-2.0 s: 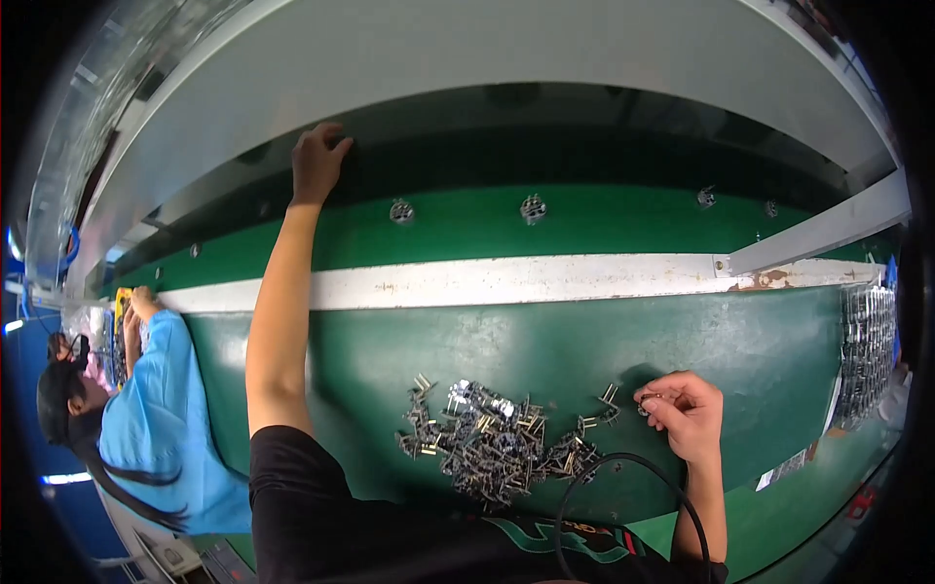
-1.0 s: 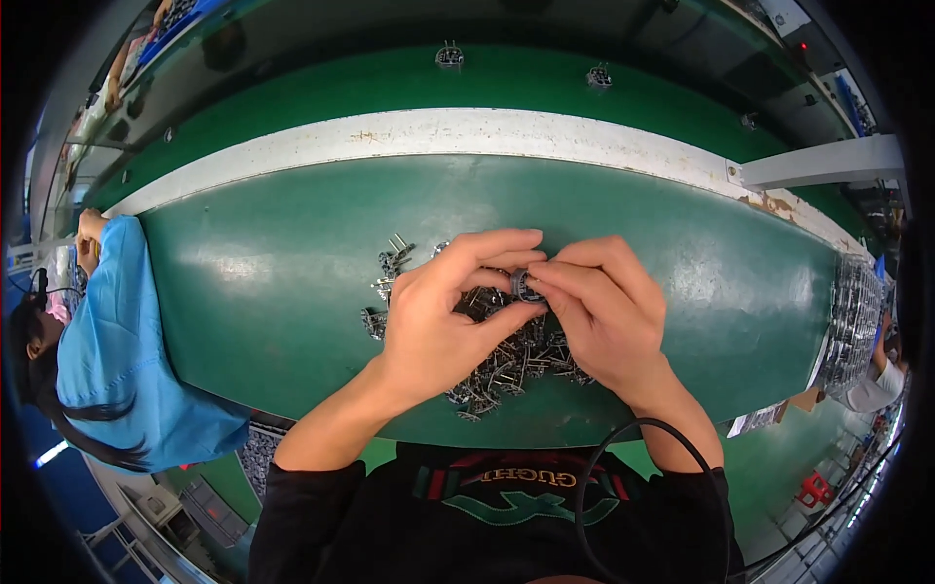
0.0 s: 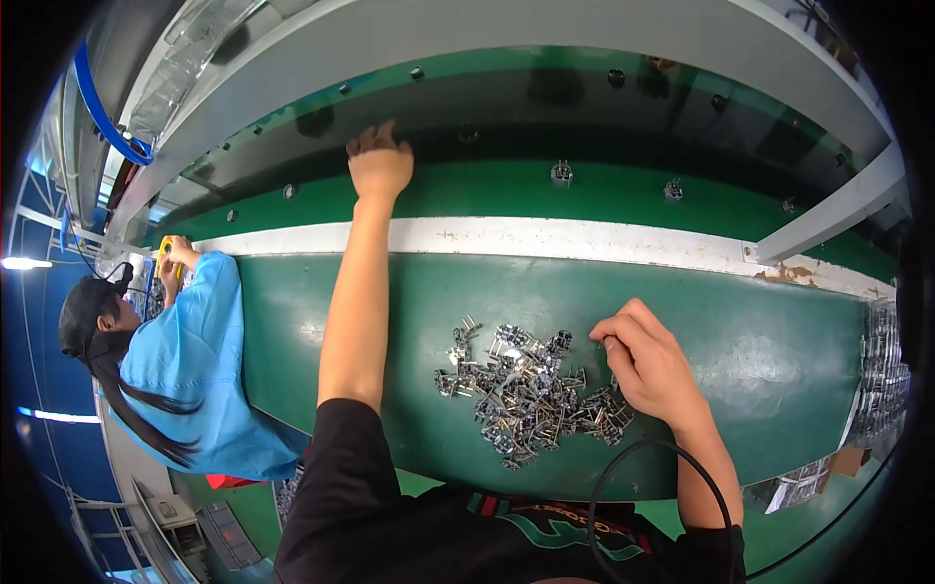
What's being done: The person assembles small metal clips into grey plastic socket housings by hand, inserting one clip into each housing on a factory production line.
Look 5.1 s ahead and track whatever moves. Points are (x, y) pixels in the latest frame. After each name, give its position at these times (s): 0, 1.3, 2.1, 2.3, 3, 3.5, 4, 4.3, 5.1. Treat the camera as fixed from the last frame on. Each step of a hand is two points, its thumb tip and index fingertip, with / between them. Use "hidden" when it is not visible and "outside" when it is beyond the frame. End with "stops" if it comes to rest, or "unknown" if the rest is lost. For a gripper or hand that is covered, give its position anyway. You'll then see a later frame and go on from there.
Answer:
grey plastic socket housing: hidden (576, 351) (564, 376) (554, 366) (532, 149) stops
grey plastic socket housing: (288, 191) (288, 191) (288, 191) (288, 191) (288, 191) (420, 198) (582, 335) (580, 355) (479, 177)
small two-pin metal clip: (599, 343) (595, 350) (585, 360) hidden hidden hidden hidden hidden hidden
small two-pin metal clip: hidden hidden hidden hidden (643, 344) (635, 324) (593, 345) (583, 357) (484, 177)
left hand: (406, 139)/(397, 124) (560, 349)/(574, 305) (566, 379)/(583, 338) (566, 372)/(581, 336) (442, 137)/(432, 131) (428, 215)/(418, 188) (577, 362)/(576, 321) (582, 377)/(583, 337) (462, 180)/(460, 174)
right hand: (613, 344)/(600, 341) (602, 351)/(610, 335) (593, 360)/(599, 348) (593, 362)/(594, 343) (655, 343)/(639, 334) (633, 326)/(634, 312) (598, 348)/(604, 339) (589, 356)/(595, 349) (618, 382)/(607, 373)

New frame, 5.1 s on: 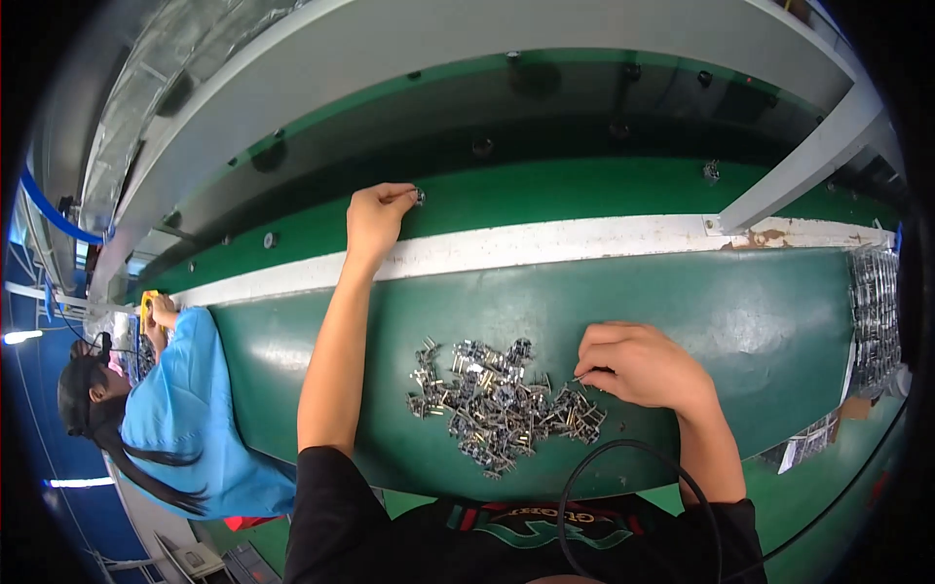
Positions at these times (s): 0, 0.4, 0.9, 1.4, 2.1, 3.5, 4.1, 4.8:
grey plastic socket housing: (418, 196) (502, 191) stops
grey plastic socket housing: hidden hidden hidden (518, 325) (560, 354) (545, 114) stops
grey plastic socket housing: (270, 239) (270, 239) (270, 239) (270, 239) (270, 239) (391, 238) (521, 344) (523, 353)
small two-pin metal clip: (421, 196) (502, 189) stops
small two-pin metal clip: hidden hidden hidden hidden hidden (594, 339) (576, 356) (532, 358)
left hand: (414, 194)/(412, 188) (404, 90)/(406, 77) (397, 126)/(395, 121) (518, 350)/(519, 301) (546, 389)/(553, 342) (410, 241)/(393, 215) (532, 376)/(530, 319) (526, 378)/(522, 335)
right hand: (594, 379)/(581, 371) (596, 346)/(575, 335) (575, 330)/(573, 322) (570, 347)/(571, 332) (564, 360)/(562, 350) (595, 339)/(592, 326) (578, 352)/(583, 337) (561, 365)/(544, 341)

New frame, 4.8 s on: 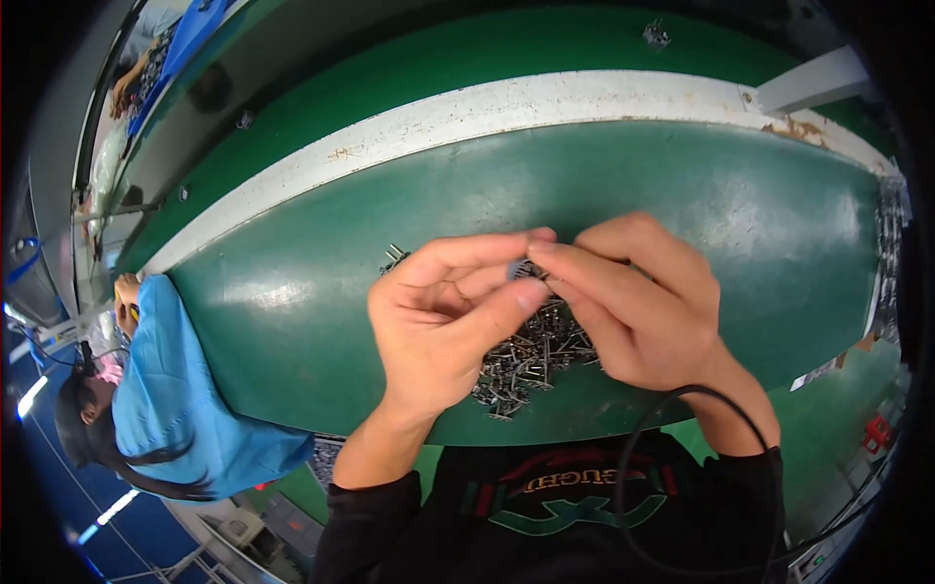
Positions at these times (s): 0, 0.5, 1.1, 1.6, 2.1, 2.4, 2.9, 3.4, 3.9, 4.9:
grey plastic socket housing: (522, 272) (349, 59) (431, 23) stops
grey plastic socket housing: (244, 120) (244, 120) (277, 127) (305, 135) (537, 249) (565, 272) (520, 253) (350, 39) outside outside
grey plastic socket housing: (184, 193) (184, 193) (184, 193) (184, 193) (184, 193) (184, 193) (184, 193) (184, 193) (243, 158) (514, 269)
small two-pin metal clip: (532, 270) (351, 56) (431, 19) stops
small two-pin metal clip: hidden hidden hidden hidden hidden hidden hidden hidden (546, 323) (559, 267)
left hand: (525, 299)/(513, 236) (360, 71)/(349, 68) (296, 100)/(293, 97) (314, 136)/(301, 124) (546, 281)/(537, 206) (547, 307)/(567, 235) (509, 261)/(527, 217) (342, 38)/(341, 32) (269, 148)/(260, 131) (545, 292)/(526, 235)
right hand: (574, 275)/(550, 243) (559, 269)/(516, 250) (545, 274)/(533, 260) (562, 248)/(553, 236) (584, 258)/(593, 233) (592, 267)/(594, 253) (581, 275)/(569, 249) (555, 291)/(579, 278) (565, 348)/(559, 314) (576, 262)/(582, 245)

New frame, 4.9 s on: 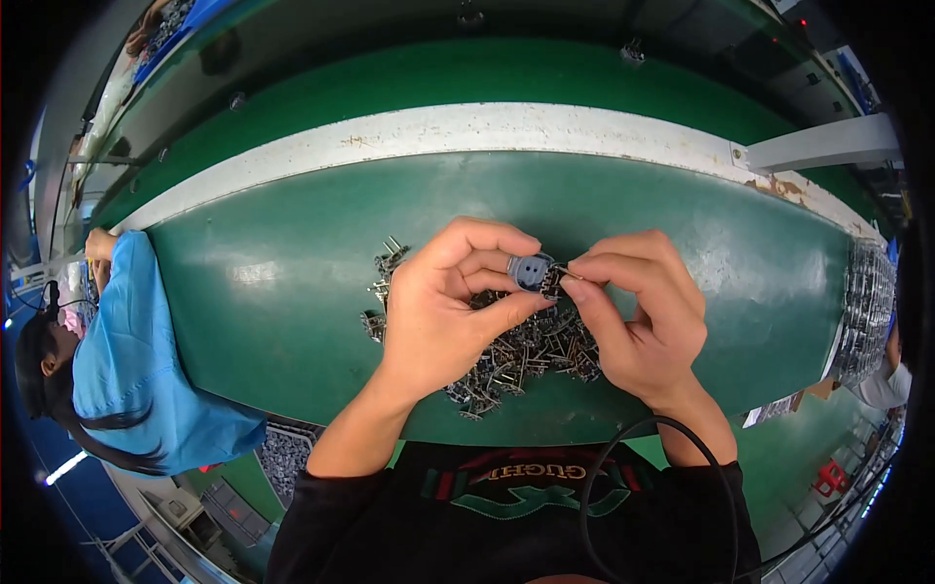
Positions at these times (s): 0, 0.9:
grey plastic socket housing: (529, 272) (508, 80)
small two-pin metal clip: (554, 279) (439, 96)
left hand: (534, 301)/(526, 246) (426, 92)/(425, 73)
right hand: (568, 276)/(579, 262) (562, 274)/(540, 245)

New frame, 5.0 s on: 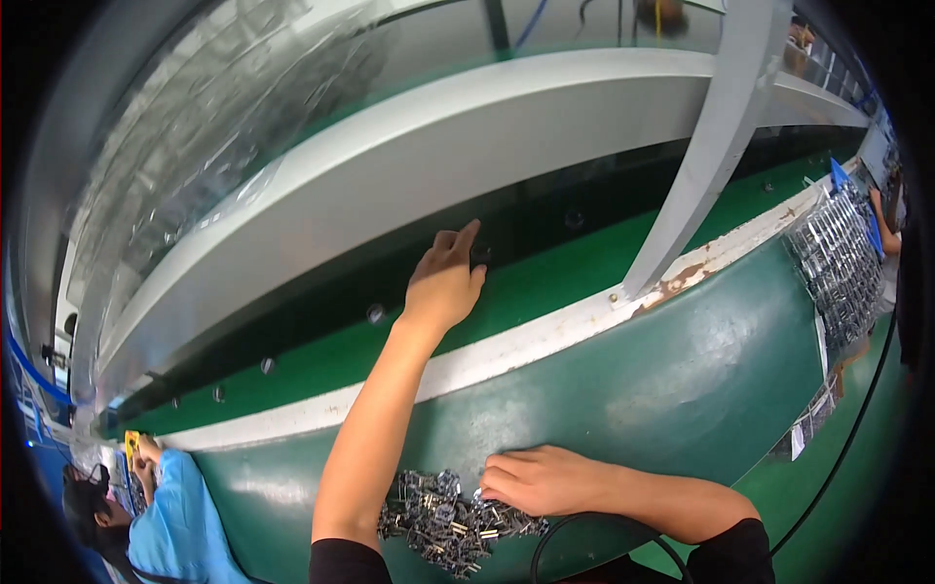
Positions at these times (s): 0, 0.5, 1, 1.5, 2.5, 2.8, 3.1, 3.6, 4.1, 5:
grey plastic socket housing: (481, 254) (438, 389) (453, 455) (466, 460) (440, 435) (459, 449) (476, 463) (472, 459) (464, 464) (452, 460)
small two-pin metal clip: hidden (525, 428) (492, 445) (472, 441) (458, 460) (452, 467) (434, 474) (432, 471) (421, 479) (493, 473)
left hand: (472, 269)/(467, 235) (448, 408)/(442, 372) (440, 474)/(434, 443) (451, 482)/(451, 449) (419, 467)/(409, 427) (435, 478)/(431, 434) (444, 491)/(440, 447) (433, 486)/(436, 447) (426, 484)/(435, 451) (429, 476)/(432, 443)
right hand: (489, 500)/(497, 488) (523, 418)/(502, 403) (498, 446)/(482, 430) (501, 447)/(482, 434) (522, 442)/(496, 429) (469, 457)/(459, 445) (452, 466)/(444, 457) (453, 463)/(442, 455) (463, 479)/(443, 474) (518, 455)/(508, 452)

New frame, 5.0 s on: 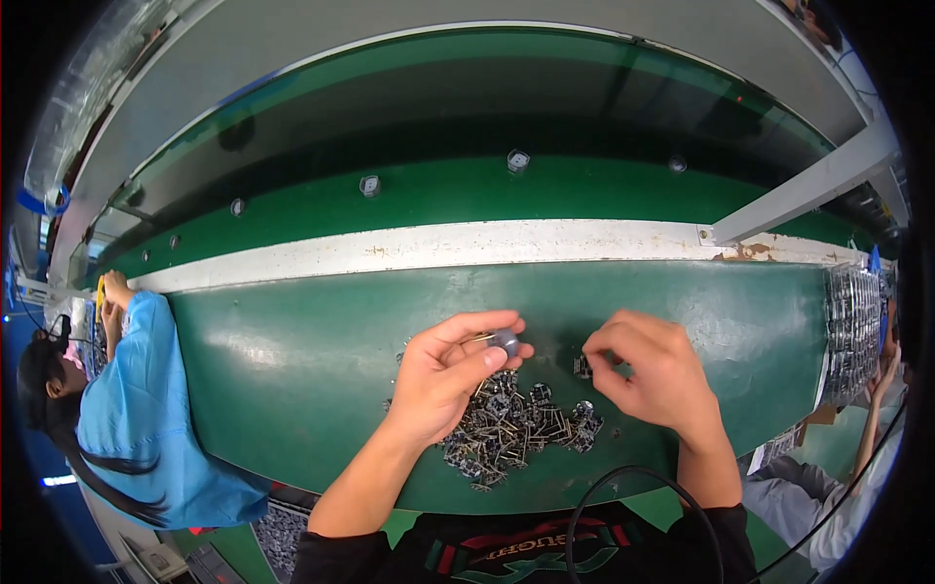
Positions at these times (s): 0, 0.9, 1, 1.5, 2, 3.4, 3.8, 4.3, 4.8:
grey plastic socket housing: (676, 165) hidden hidden hidden (599, 322) hidden (645, 92) stops
grey plastic socket housing: (517, 161) (517, 161) (517, 161) (517, 161) (517, 161) (517, 161) (517, 161) (550, 284) (550, 354)
small two-pin metal clip: hidden hidden hidden hidden hidden hidden hidden (611, 336) (577, 337)
left hand: (500, 355)/(513, 315) (594, 83)/(591, 80) (583, 64)/(579, 59) (693, 177)/(698, 159) (557, 351)/(566, 298) (545, 75)/(539, 68) (664, 156)/(646, 135) (590, 294)/(603, 249) (568, 359)/(583, 314)
right hand: (602, 353)/(602, 346) (553, 377)/(559, 369) (546, 378)/(548, 367) (552, 377)/(561, 360) (608, 336)/(617, 321) (527, 400)/(529, 389) (536, 382)/(538, 362) (607, 339)/(607, 327) (585, 343)/(594, 328)

